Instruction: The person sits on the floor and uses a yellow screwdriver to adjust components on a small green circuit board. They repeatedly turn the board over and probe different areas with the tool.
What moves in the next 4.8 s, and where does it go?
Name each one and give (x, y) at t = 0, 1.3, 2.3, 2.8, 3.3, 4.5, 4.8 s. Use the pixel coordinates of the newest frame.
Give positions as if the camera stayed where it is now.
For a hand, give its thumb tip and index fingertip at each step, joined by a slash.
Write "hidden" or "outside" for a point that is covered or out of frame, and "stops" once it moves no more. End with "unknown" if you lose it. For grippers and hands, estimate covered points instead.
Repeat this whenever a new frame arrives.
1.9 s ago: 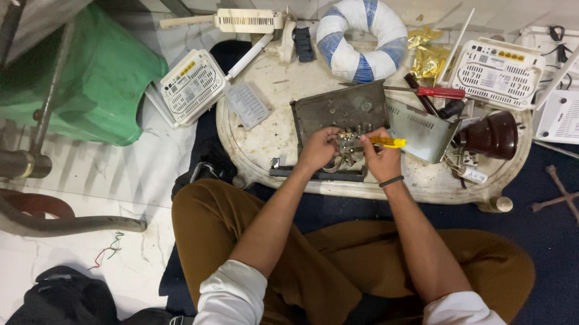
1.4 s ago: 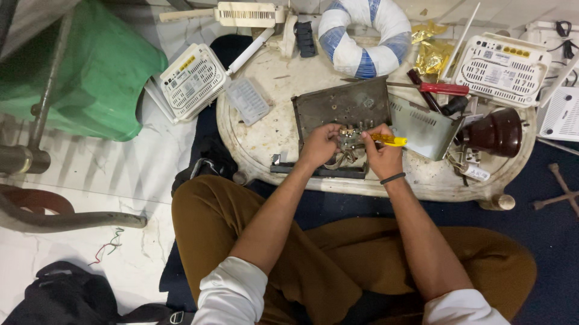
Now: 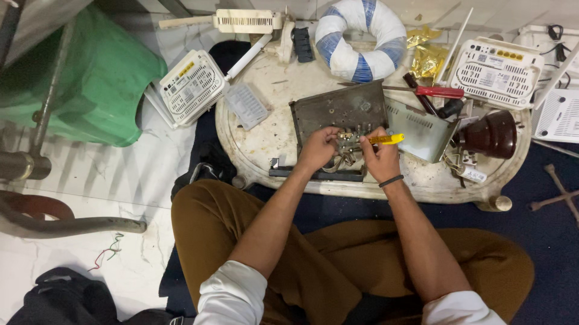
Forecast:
yellow screwdriver: (384, 140) (403, 138) (389, 142) (386, 145) (388, 139) (381, 141) (390, 139)
left hand: (336, 141)/(343, 133) (335, 140)/(339, 132) (337, 141)/(337, 130) (340, 129)/(335, 144) (342, 142)/(348, 135) (345, 145)/(350, 135) (344, 147)/(347, 137)
right hand: (362, 137)/(367, 143) (375, 131)/(378, 133) (365, 133)/(368, 130) (360, 138)/(362, 134) (361, 134)/(363, 133) (357, 136)/(361, 136) (365, 134)/(367, 135)

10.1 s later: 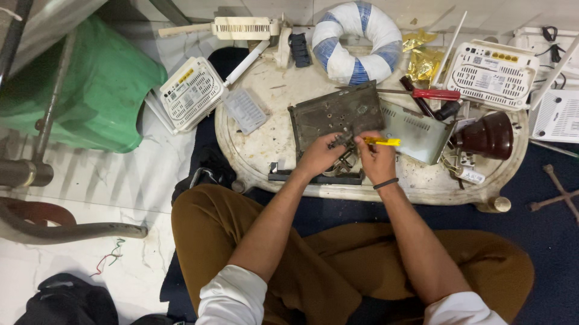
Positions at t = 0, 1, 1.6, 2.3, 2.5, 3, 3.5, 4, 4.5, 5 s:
yellow screwdriver: (381, 142) (384, 139) (382, 141) (383, 141) (383, 143) (378, 144) (380, 139) (386, 139) (373, 136) (372, 126)
left hand: (344, 148)/(347, 139) (334, 136)/(342, 136) (335, 137)/(343, 136) (335, 138)/(342, 138) (335, 139)/(342, 138) (336, 139)/(343, 139) (333, 136)/(340, 135) (332, 136)/(339, 128) (332, 139)/(340, 127) (341, 140)/(349, 121)

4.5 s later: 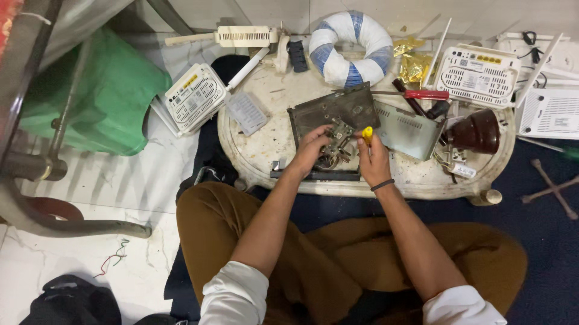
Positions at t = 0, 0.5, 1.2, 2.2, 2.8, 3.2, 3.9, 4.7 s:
yellow screwdriver: (367, 135) (367, 125) (372, 127) (375, 125) (377, 124) (374, 125) (367, 128) (367, 126)
left hand: (328, 139)/(336, 128) (337, 140)/(344, 121) (331, 141)/(334, 121) (338, 136)/(335, 119) (336, 154)/(332, 109) (337, 160)/(338, 116) (333, 160)/(343, 128) (334, 161)/(343, 129)
right hand: (360, 138)/(359, 133) (358, 139)/(357, 138) (363, 138)/(360, 132) (365, 134)/(362, 132) (365, 141)/(365, 122) (362, 143)/(367, 117) (359, 146)/(361, 121) (366, 142)/(362, 122)

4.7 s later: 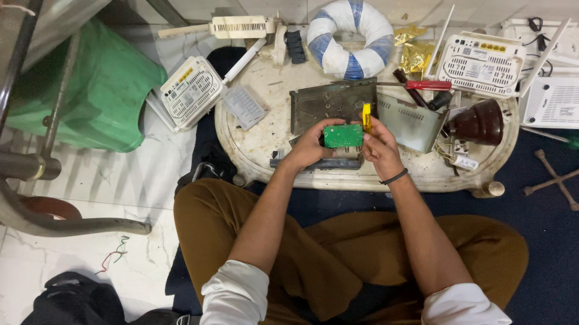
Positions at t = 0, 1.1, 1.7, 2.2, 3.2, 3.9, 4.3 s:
yellow screwdriver: (367, 119) (369, 117) (371, 120) (367, 122) (390, 118) (380, 135) (380, 137)
small green circuit board: (343, 136) (346, 128) (341, 126) (337, 130) (333, 129) (327, 130) (328, 130)
left hand: (334, 155)/(343, 123) (341, 148)/(338, 119) (331, 144)/(333, 109) (333, 146)/(327, 105) (335, 129)/(336, 139) (317, 118)/(328, 130) (315, 119)/(325, 128)
right hand: (366, 135)/(362, 116) (366, 134)/(367, 115) (361, 138)/(367, 117) (357, 139)/(363, 119) (384, 125)/(370, 123) (366, 134)/(361, 127) (366, 135)/(360, 128)

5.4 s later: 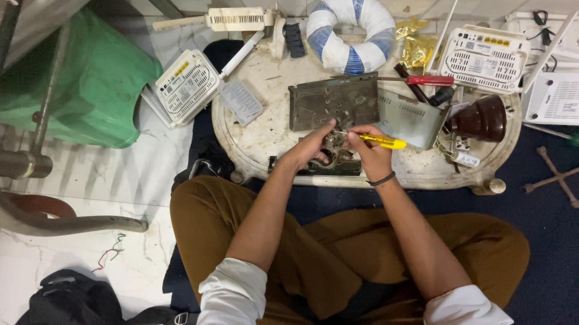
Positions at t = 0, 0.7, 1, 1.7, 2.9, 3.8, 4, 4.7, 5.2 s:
yellow screwdriver: (380, 141) (389, 135) (391, 137) (376, 142) (368, 133) (367, 132) (368, 132) (365, 133) (363, 137)
small green circuit board: (337, 139) (343, 135) (345, 129) (347, 129) (340, 127) stops
left hand: (332, 119)/(335, 125) (343, 144)/(351, 113) (330, 142)/(350, 110) (330, 142)/(350, 113) (324, 138)/(336, 113) stops

